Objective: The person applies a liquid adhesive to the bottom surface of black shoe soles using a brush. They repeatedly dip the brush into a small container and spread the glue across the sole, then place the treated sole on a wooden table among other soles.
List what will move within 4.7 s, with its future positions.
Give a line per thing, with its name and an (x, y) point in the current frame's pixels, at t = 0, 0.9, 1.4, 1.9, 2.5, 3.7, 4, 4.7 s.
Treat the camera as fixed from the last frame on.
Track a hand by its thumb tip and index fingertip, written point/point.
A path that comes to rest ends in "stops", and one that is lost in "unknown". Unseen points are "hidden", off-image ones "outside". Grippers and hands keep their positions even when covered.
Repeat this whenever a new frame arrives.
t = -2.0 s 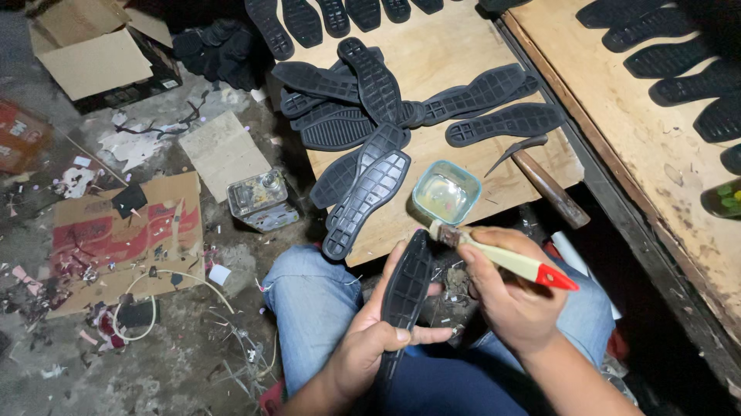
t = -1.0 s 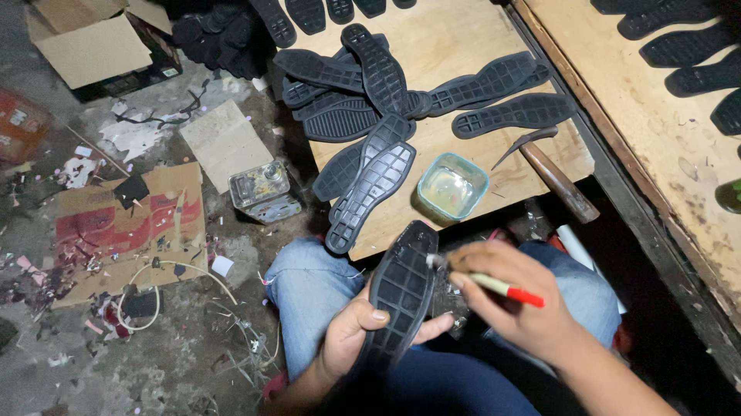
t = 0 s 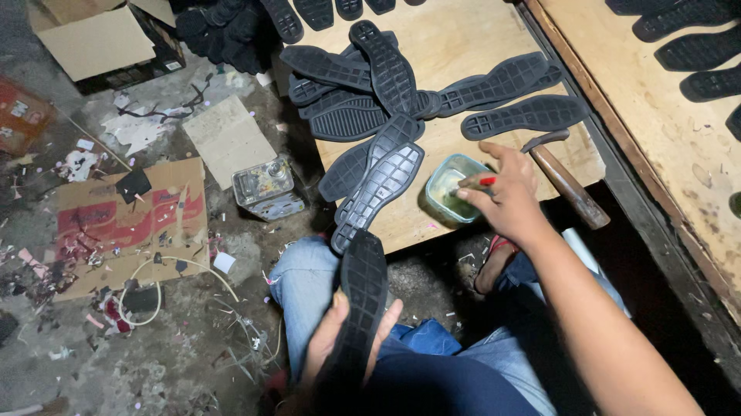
black shoe sole: (357, 314) (390, 297) (373, 284) (398, 274) (406, 248) (415, 220) (370, 238) (397, 212)
brush with red-tipped handle: (476, 183) (503, 268) (518, 294) (501, 306) (506, 325) (491, 384) (485, 195) (527, 248)
left hand: (338, 295)/(362, 264) (380, 311)/(399, 231) (360, 283)/(399, 235) (384, 290)/(415, 227) (380, 272)/(399, 188) (394, 242)/(412, 157) (344, 252)/(360, 184) (373, 216)/(403, 184)
right hand: (461, 198)/(463, 186) (481, 274)/(481, 257) (495, 300)/(491, 277) (475, 304)/(475, 283) (486, 334)/(485, 306) (456, 385)/(455, 360) (472, 204)/(474, 191) (514, 257)/(501, 243)

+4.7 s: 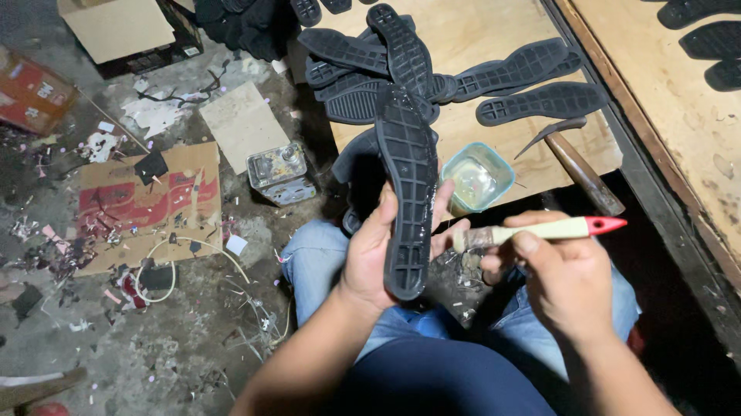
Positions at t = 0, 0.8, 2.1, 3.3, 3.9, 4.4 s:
black shoe sole: (410, 191) (421, 186) (372, 203) (433, 239) (421, 227) (444, 252)
brush with red-tipped handle: (538, 231) (500, 287) (548, 196) (506, 235) (476, 330) (511, 261)
left hand: (386, 193)/(417, 163) (402, 192)/(427, 158) (297, 236)/(377, 177) (381, 217)/(448, 181) (365, 205)/(420, 171) (385, 224)/(457, 196)
right hand: (525, 239)/(512, 226) (471, 294)/(469, 270) (530, 202)/(526, 185) (481, 241)/(478, 225) (440, 330)/(446, 311) (479, 263)/(485, 240)

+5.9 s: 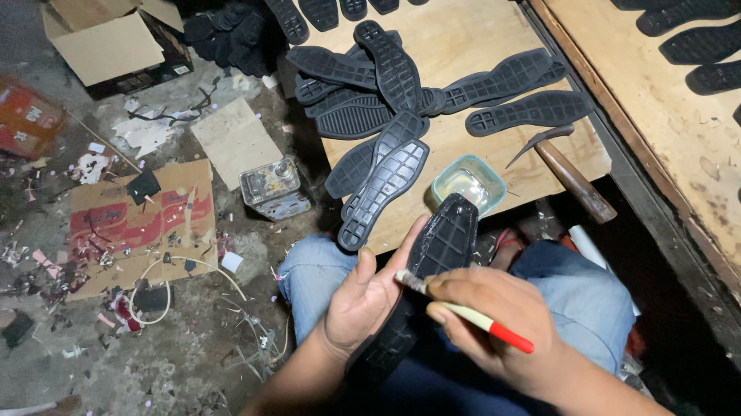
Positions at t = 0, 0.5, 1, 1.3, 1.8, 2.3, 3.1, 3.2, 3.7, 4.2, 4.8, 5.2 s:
black shoe sole: (419, 283) (417, 290) (414, 276) (411, 243) (387, 224) (396, 223) (370, 208) (364, 207) (386, 225) (412, 248) (409, 281) (414, 291)
brush with red-tipped handle: (463, 311) (529, 224) (471, 285) (457, 301) (450, 344) (445, 321) (450, 348) (466, 339) (504, 291) (489, 285) (562, 209) (565, 209)
left hand: (363, 248)/(431, 231) (355, 249)/(431, 224) (358, 237)/(419, 213) (353, 204)/(416, 182) (314, 183)/(383, 151) (330, 188)/(402, 162) (295, 177)/(365, 135) (289, 177)/(366, 134) (314, 196)/(390, 159) (345, 226)/(423, 203) (345, 247)/(433, 231) (347, 257)/(435, 241)
right hand: (437, 310)/(444, 287) (500, 230)/(501, 216) (448, 286)/(448, 274) (434, 307)/(427, 281) (436, 351)/(426, 329) (421, 325)/(421, 298) (439, 349)/(427, 332) (450, 343)/(440, 324) (469, 297)/(472, 275) (466, 293)/(466, 273) (530, 221)/(527, 205) (537, 215)/(532, 198)

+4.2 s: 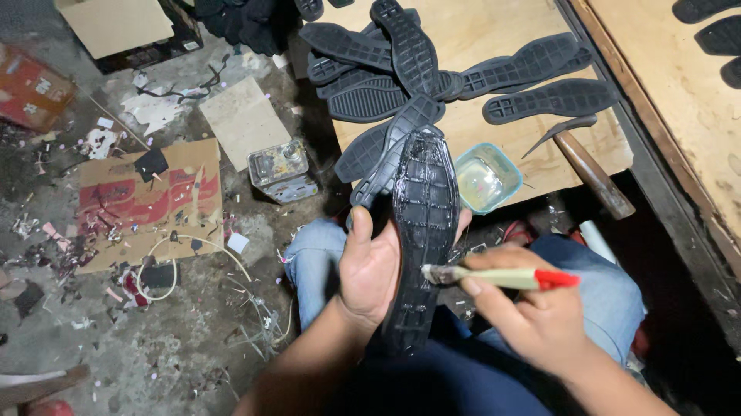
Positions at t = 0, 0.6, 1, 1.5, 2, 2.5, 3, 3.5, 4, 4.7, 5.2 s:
black shoe sole: (421, 237) (418, 270) (423, 280) (427, 282) (413, 273) (401, 254) (391, 212) (447, 158) outside outside outside
brush with red-tipped handle: (500, 277) (580, 202) (584, 203) (604, 181) (574, 181) (513, 175) stops
left hand: (354, 211)/(435, 192) (354, 233)/(445, 220) (357, 243)/(446, 230) (377, 251)/(443, 227) (356, 235)/(431, 217) (344, 217)/(413, 196) (380, 234)/(356, 159) (359, 197)/(296, 152) (305, 207)/(269, 183) (311, 205)/(270, 182) (320, 208)/(283, 176)
right hand: (476, 284)/(477, 265) (546, 214)/(544, 198) (555, 208)/(551, 191) (571, 178)/(574, 163) (536, 184)/(556, 156) (511, 182)/(527, 151) (423, 338)/(447, 242) (498, 227)/(479, 198) outside outside (447, 28)/(465, 24)

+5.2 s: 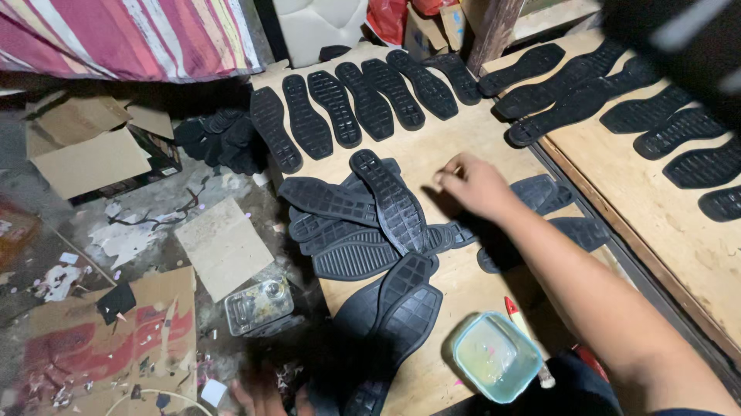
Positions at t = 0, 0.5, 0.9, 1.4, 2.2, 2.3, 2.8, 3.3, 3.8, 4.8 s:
black shoe sole: (393, 201) (389, 200) (406, 171) (421, 134) (426, 139) stops
black shoe sole: (550, 240) (550, 240) (550, 240) (550, 240) (550, 240) (550, 240) (546, 251) (540, 246) outside outside
left hand: (310, 378)/(266, 344) (311, 378)/(275, 346) (315, 376)/(280, 345) (323, 370)/(283, 342) outside/(415, 379) (406, 412)/(416, 376) outside outside outside outside
right hand: (427, 175)/(443, 165) (404, 219)/(427, 177) (443, 143)/(456, 115) (452, 101)/(462, 65) (591, 383)/(585, 382) (593, 387)/(587, 381) (525, 254)/(498, 220) (528, 243)/(529, 230) outside outside

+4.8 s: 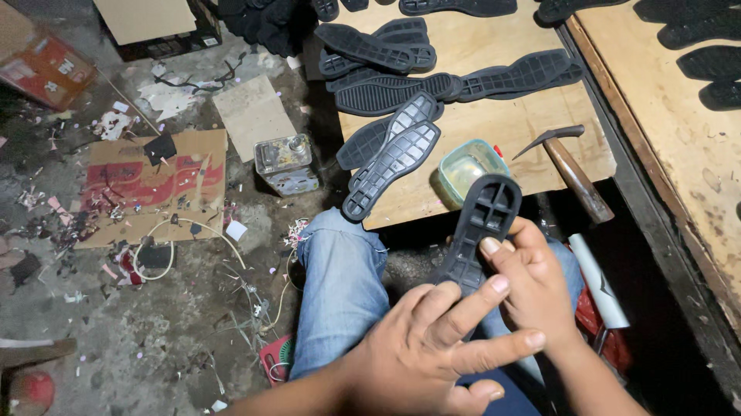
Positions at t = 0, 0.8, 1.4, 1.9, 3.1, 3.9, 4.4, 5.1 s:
brush with red-tipped handle: (500, 155) (500, 155) (500, 155) (500, 155) (541, 166) (524, 207) (517, 219) (482, 210)
black shoe sole: (470, 248) (482, 252) (422, 256) (493, 229) (383, 281) (393, 179) (399, 167) (399, 167)
small teal glue container: (470, 171) (470, 171) (470, 171) (470, 171) (470, 171) (470, 171) (469, 176) (478, 197)
left hand: (492, 388)/(525, 342) (401, 323)/(363, 227) (472, 406)/(483, 320) (304, 231)/(355, 189) (389, 238)/(424, 227) (406, 145)/(405, 133) (461, 225)/(426, 158) (452, 230)/(453, 183)
right hand: (486, 248)/(482, 235) (513, 237)/(509, 224) (460, 263)/(458, 275) (535, 229)/(516, 219) (533, 165)/(536, 162) (536, 196)/(519, 197) (529, 205)/(506, 201) (475, 219)/(479, 210)

